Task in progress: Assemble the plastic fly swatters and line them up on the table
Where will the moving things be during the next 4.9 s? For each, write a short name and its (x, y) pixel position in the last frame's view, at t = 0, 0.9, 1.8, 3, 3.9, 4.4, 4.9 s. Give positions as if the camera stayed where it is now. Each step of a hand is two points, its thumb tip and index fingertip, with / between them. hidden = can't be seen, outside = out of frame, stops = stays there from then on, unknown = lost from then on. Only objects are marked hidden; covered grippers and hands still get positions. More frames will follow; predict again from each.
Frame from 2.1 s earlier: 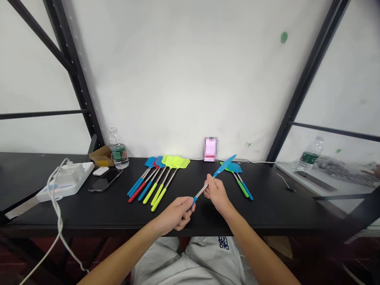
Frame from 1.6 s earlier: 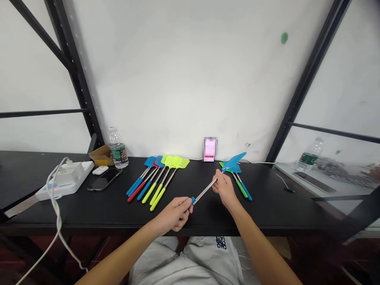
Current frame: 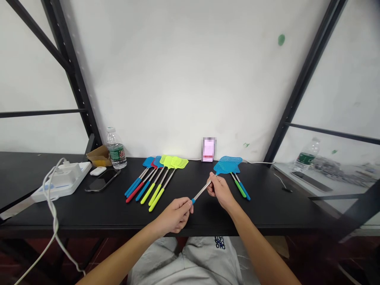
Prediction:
blue fly swatter: (209, 183) (174, 172) (177, 177) (174, 179) stops
blue fly swatter head: (234, 169) (234, 169) (231, 167) (223, 169) (224, 173) (232, 168) (230, 168)
metal telescopic rod: (237, 177) hidden (236, 177) (201, 186) (202, 188) (206, 186) (202, 188)
blue handle grip: (245, 191) hidden (246, 197) (191, 197) stops
left hand: (194, 200)/(191, 211) (166, 186)/(165, 190) (170, 188)/(168, 192) (195, 198)/(195, 199) (194, 196)/(192, 203) stops
right hand: (211, 173)/(211, 185) (235, 169)/(237, 178) (236, 182)/(240, 185) (197, 180)/(197, 189) (207, 175)/(214, 185) (215, 171)/(222, 181) (206, 174)/(212, 186)

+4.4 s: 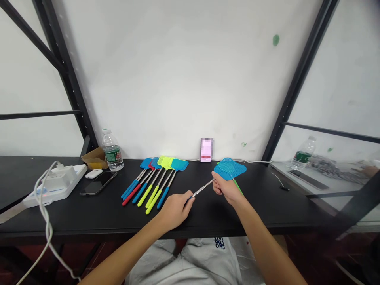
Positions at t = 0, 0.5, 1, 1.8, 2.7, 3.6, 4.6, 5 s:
blue fly swatter head: (229, 169) (227, 168) (218, 170) (237, 167) (210, 177) stops
metal telescopic rod: (204, 187) (199, 189) (199, 191) (183, 204) (180, 202) (204, 188) (197, 192) (195, 189)
blue handle grip: (186, 203) (186, 201) (167, 232) (148, 260) (151, 254) (189, 203) (184, 203) (185, 200)
left hand: (193, 199)/(191, 203) (192, 198)/(190, 202) (195, 199)/(192, 208) (188, 201)/(180, 213) (187, 198)/(183, 211) (191, 205)/(186, 217) (189, 202)/(181, 216) (187, 201)/(184, 212)
right hand: (212, 171)/(219, 181) (204, 175)/(210, 187) (209, 172)/(215, 184) (224, 168)/(228, 178) (210, 182)/(213, 193) unknown

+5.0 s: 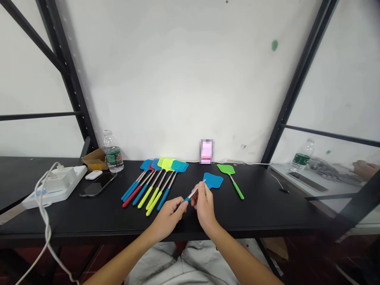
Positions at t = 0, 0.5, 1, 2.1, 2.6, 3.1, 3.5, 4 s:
metal telescopic rod: (195, 191) hidden hidden hidden hidden hidden hidden (217, 182)
blue handle grip: (185, 202) (194, 211) (197, 220) (211, 243) (207, 231) (212, 244) (232, 223) hidden
left hand: (188, 203)/(184, 214) (196, 214)/(196, 220) (205, 220)/(198, 238) (209, 247)/(196, 267) (214, 232)/(211, 246) (214, 252)/(200, 267) (217, 239)/(210, 248) (206, 198)/(209, 208)
right hand: (202, 182)/(197, 193) (214, 181)/(208, 198) (218, 178)/(213, 199) (237, 186)/(231, 216) (242, 183)/(234, 212) (250, 187)/(240, 220) (289, 168)/(279, 199) (225, 172)/(214, 185)

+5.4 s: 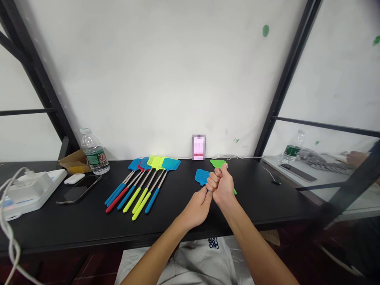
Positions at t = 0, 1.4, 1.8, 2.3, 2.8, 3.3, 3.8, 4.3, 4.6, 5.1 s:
metal telescopic rod: hidden hidden (212, 197) (184, 187) (183, 191) (182, 194) (181, 196) stops
blue handle grip: hidden hidden (182, 192) (178, 196) (179, 200) (176, 203) (175, 205) stops
left hand: (214, 191)/(212, 200) (210, 197)/(200, 219) (193, 188)/(183, 202) (188, 196)/(184, 204) (186, 199)/(183, 208) (185, 202)/(180, 212) (184, 206)/(179, 215) stops
right hand: (227, 161)/(222, 178) (242, 159)/(235, 180) (236, 159)/(232, 176) (204, 173)/(199, 178) (214, 169)/(214, 173) (214, 170)/(215, 172) (216, 168)/(217, 172) (210, 170)/(216, 177) (208, 171)/(212, 176) (212, 166)/(201, 170)

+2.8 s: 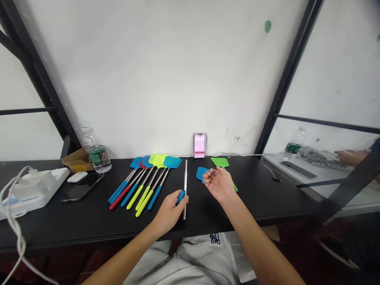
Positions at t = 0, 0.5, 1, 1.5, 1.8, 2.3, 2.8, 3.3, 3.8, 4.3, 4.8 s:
metal telescopic rod: (185, 188) (184, 190) (184, 193) (183, 194) (184, 195) stops
blue handle grip: (181, 196) (179, 199) (177, 202) stops
left hand: (189, 196)/(185, 205) (188, 199)/(182, 208) (186, 203)/(182, 211) stops
right hand: (216, 167)/(216, 170) (215, 168)/(216, 170) (217, 165)/(219, 169) (212, 167)/(218, 174) (210, 169)/(214, 173) (213, 163)/(203, 168) (217, 160)/(201, 163) (210, 164)/(201, 168) (207, 169)/(202, 172) (209, 165)/(219, 175) (194, 175)/(206, 167)

